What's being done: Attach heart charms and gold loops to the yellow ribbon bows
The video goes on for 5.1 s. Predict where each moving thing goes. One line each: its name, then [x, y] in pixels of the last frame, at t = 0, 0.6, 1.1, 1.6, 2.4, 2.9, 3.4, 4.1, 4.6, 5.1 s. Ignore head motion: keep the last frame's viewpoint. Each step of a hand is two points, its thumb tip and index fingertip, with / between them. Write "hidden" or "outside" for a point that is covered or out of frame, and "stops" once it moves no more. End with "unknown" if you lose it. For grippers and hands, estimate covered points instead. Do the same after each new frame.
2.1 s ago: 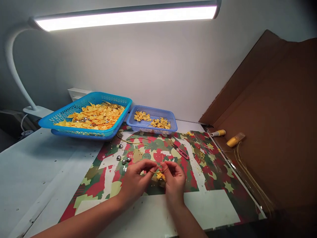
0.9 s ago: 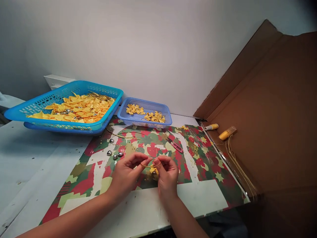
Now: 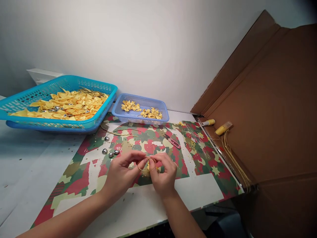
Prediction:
yellow ribbon bow with heart charm: [148, 168] [150, 165] [150, 166] [150, 167] [149, 169] [151, 168] [154, 166] [156, 167] [157, 162] [155, 152]
gold cord loop: [144, 165] [146, 164] [146, 163] [147, 164] [149, 163] [152, 160] [179, 143] [169, 144] [164, 150] [171, 142]
left hand: [147, 160]/[146, 158] [148, 160]/[145, 154] [147, 159]/[143, 154] [147, 161]/[146, 155] [148, 162]/[148, 156] [147, 160]/[148, 157] outside [156, 174]/[145, 175] [160, 158]/[152, 169] [158, 148]/[153, 153]
right hand: [152, 160]/[149, 159] [153, 159]/[149, 160] [152, 159]/[149, 161] [153, 160]/[148, 166] [154, 160]/[151, 169] [154, 158]/[153, 165] [175, 144]/[176, 148] [166, 146]/[167, 150] [162, 149]/[162, 154] [166, 144]/[165, 149]

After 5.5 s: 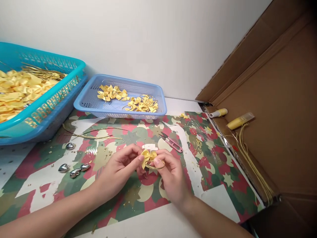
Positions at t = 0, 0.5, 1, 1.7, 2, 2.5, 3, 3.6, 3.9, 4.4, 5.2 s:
yellow ribbon bow with heart charm: [148, 158] [150, 162] [149, 163] [149, 160] [149, 160] [142, 151] [131, 136] [133, 149] [141, 155] [142, 157] [142, 149]
gold cord loop: [156, 164] [149, 172] [152, 170] [148, 167] [147, 164] [142, 160] [129, 138] [137, 150] [141, 155] [142, 157] [135, 146]
left hand: [144, 155]/[143, 163] [146, 159]/[143, 173] [147, 166]/[144, 177] [145, 164]/[138, 178] [143, 167]/[138, 180] [139, 152]/[133, 164] [131, 133]/[127, 142] [138, 148]/[138, 154] [141, 155]/[142, 163] [143, 156]/[142, 164] [144, 144]/[142, 152]
right hand: [155, 159]/[150, 168] [156, 164]/[152, 171] [155, 164]/[153, 174] [154, 166]/[152, 175] [156, 163]/[147, 155] [149, 171]/[152, 180] [153, 165]/[153, 170] [173, 154]/[170, 161] [176, 153]/[174, 155] [174, 154]/[172, 148] [158, 174]/[155, 174]

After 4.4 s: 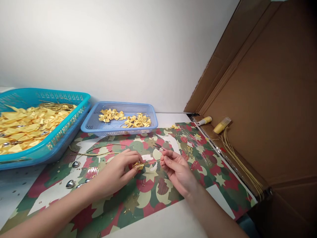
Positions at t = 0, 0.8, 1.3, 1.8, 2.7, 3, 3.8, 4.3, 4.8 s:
yellow ribbon bow with heart charm: [139, 166] [138, 157] [139, 158] [139, 159] [144, 163] [141, 160] [142, 159] [144, 169] [145, 168]
gold cord loop: [139, 166] [133, 156] [131, 156] [132, 159] [137, 161] [132, 161] [134, 164] [135, 171] [134, 171]
left hand: [140, 164]/[139, 172] [140, 153]/[139, 161] [138, 154]/[138, 164] [139, 154]/[136, 168] [143, 159]/[142, 170] [139, 157]/[140, 166] [140, 156]/[138, 168] [143, 165]/[136, 178] [144, 165]/[140, 178]
right hand: [163, 156]/[162, 153] [151, 173]/[150, 176] [150, 168]/[152, 169] [155, 161]/[156, 164] [151, 173]/[151, 177] [151, 170]/[153, 174] [157, 162]/[158, 166] [157, 160]/[159, 163] [149, 165]/[151, 167]

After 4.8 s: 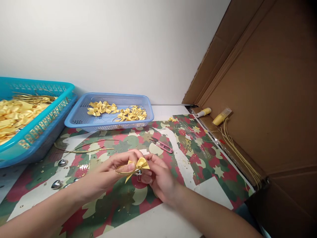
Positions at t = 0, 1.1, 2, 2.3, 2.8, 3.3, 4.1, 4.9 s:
gold cord loop: [126, 169] [127, 164] [126, 176] [128, 178] [125, 176] [128, 181] [128, 181] [127, 168]
left hand: [136, 162]/[133, 176] [136, 163]/[133, 169] [135, 166]/[132, 182] [136, 168]/[133, 183] [135, 166]/[132, 182] [133, 170]/[134, 182] [133, 170]/[134, 182] [138, 167]/[134, 176]
right hand: [143, 161]/[146, 163] [149, 170]/[147, 175] [149, 172]/[147, 177] [148, 171]/[147, 178] [149, 171]/[147, 178] [149, 172]/[147, 178] stops

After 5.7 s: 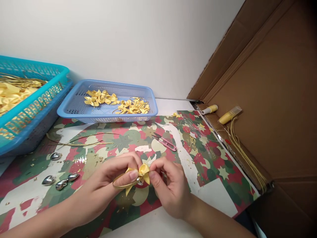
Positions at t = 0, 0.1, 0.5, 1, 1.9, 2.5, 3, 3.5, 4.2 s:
gold cord loop: [125, 180] [125, 179] [127, 172] [127, 170] [127, 171] [127, 170] [125, 176] [127, 178] [127, 167]
left hand: [137, 169]/[132, 187] [137, 169]/[132, 186] [139, 173]/[133, 183] [142, 171]/[134, 182] [140, 172]/[134, 184] [138, 169]/[132, 183] [137, 169]/[132, 187] [139, 170]/[131, 188] [139, 172]/[134, 179]

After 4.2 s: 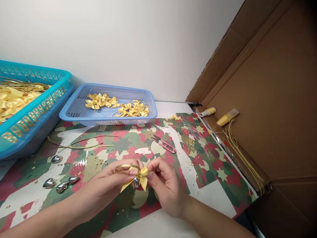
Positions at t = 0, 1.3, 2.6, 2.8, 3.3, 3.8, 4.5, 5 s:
left hand: [139, 174]/[134, 181] [140, 168]/[133, 178] [140, 169]/[135, 173] [140, 170]/[135, 173] [144, 172]/[140, 176] [143, 170]/[140, 179] [144, 172]/[136, 181] [142, 168]/[135, 178]

